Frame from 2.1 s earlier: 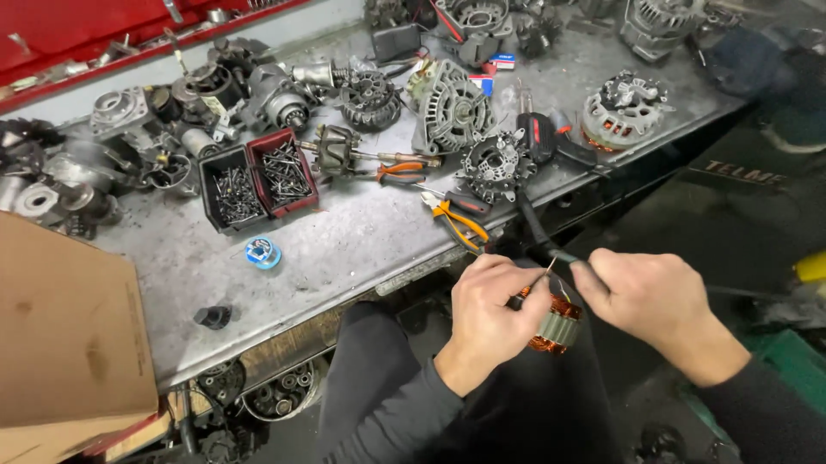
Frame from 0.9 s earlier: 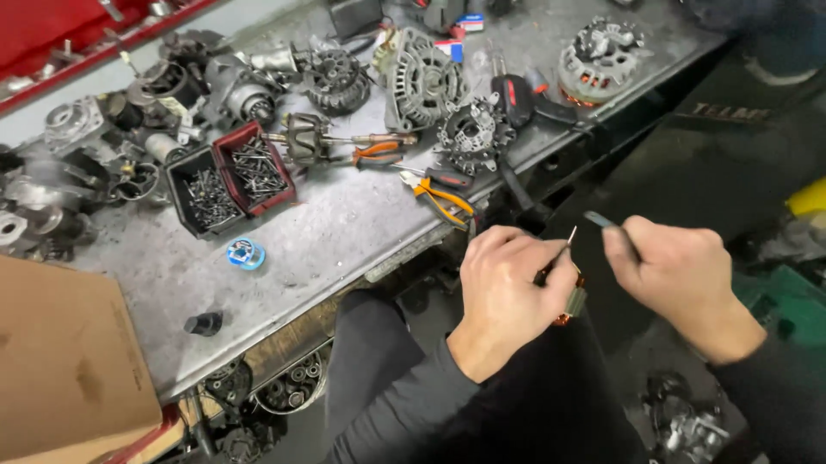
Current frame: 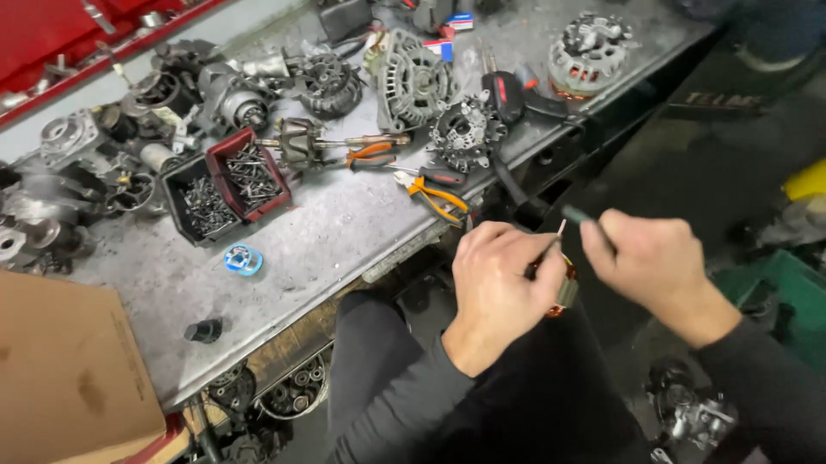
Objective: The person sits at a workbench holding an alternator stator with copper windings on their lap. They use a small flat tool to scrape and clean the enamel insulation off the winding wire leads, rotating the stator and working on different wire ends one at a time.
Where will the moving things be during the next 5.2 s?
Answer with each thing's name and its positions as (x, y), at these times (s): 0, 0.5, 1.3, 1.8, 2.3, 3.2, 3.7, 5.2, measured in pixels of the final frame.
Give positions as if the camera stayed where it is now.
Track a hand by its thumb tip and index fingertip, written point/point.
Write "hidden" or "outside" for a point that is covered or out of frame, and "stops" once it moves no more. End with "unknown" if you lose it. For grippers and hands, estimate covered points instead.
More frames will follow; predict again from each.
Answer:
copper-wound alternator stator: (559, 286) (512, 276) (580, 300) (570, 307) (562, 308) (539, 303) (551, 306) (559, 305)
flat dark scraping blade: (589, 226) (572, 272) (593, 257) (607, 246) (574, 210) hidden hidden (603, 235)
left hand: (558, 253)/(556, 246) (516, 254)/(482, 248) (551, 271)/(552, 249) (552, 280)/(570, 249) (557, 267)/(559, 254) (533, 257)/(539, 249) (543, 257)/(548, 248) (527, 278)/(528, 267)
right hand: (583, 229)/(618, 249) (544, 324)/(570, 266) (531, 350)/(558, 333) (578, 262)/(586, 239) (551, 237)/(562, 222) (572, 234)/(609, 245) (573, 246)/(606, 250) (591, 243)/(625, 247)

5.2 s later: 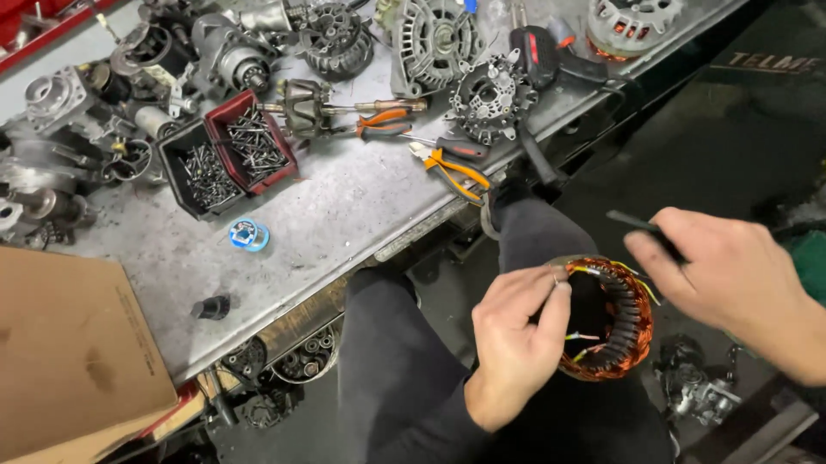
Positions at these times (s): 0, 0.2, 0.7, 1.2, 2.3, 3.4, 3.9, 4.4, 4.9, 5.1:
copper-wound alternator stator: (599, 318) (598, 330) (558, 342) (544, 344) (578, 337) (566, 380) (563, 373) (559, 365) (554, 356) (552, 359)
flat dark scraping blade: (645, 231) (614, 252) (658, 202) (666, 239) (690, 328) (669, 276) (649, 283) (631, 293) (618, 297) (626, 268)
left hand: (562, 284)/(564, 272) (571, 305)/(570, 293) (584, 298)/(591, 285) (568, 308)/(576, 296) (634, 323)/(631, 317) (607, 322)/(604, 319) (617, 317)/(609, 312) (604, 306)/(599, 301) (583, 302)/(584, 296) (590, 296)/(586, 291)
right hand: (631, 240)/(669, 245) (611, 264)/(612, 269) (654, 227)/(636, 222) (670, 265)/(666, 244) (681, 313)/(749, 351) (647, 298)/(706, 329) (649, 291)/(714, 328) (637, 284)/(695, 316) (620, 275)/(676, 306) (627, 267)/(684, 298)

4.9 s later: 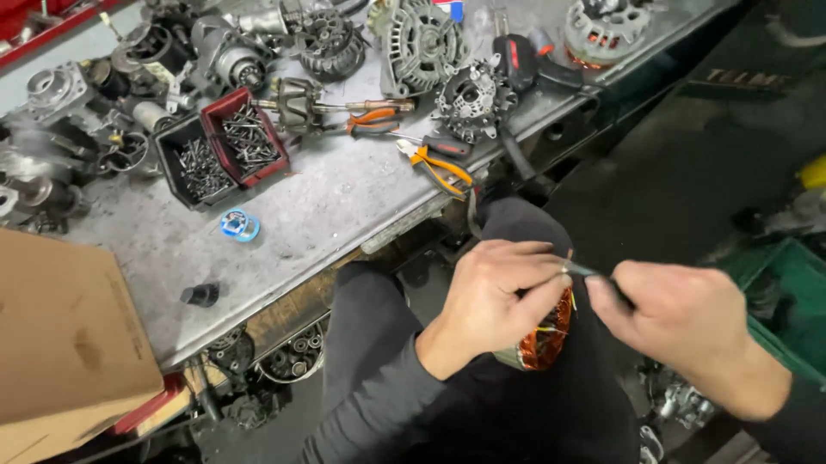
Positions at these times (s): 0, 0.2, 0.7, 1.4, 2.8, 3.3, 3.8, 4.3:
copper-wound alternator stator: (536, 327) (534, 331) (551, 349) hidden (546, 299) (557, 292) (556, 291) (555, 344)
flat dark scraping blade: (599, 277) (606, 252) (619, 287) (624, 286) (638, 309) (641, 302) (635, 289) (643, 261)
left hand: (563, 275)/(564, 270) (569, 269)/(566, 266) (588, 288)/(584, 278) (597, 299)/(591, 287) (600, 318)/(597, 296) (607, 313)/(602, 293) (610, 313)/(602, 294) (608, 296)/(621, 273)
right hand: (601, 256)/(653, 284) (608, 249)/(661, 277) (617, 267)/(681, 294) (624, 274)/(690, 301) (631, 303)/(688, 330) (631, 298)/(681, 320) (634, 291)/(680, 314) (643, 281)/(637, 283)

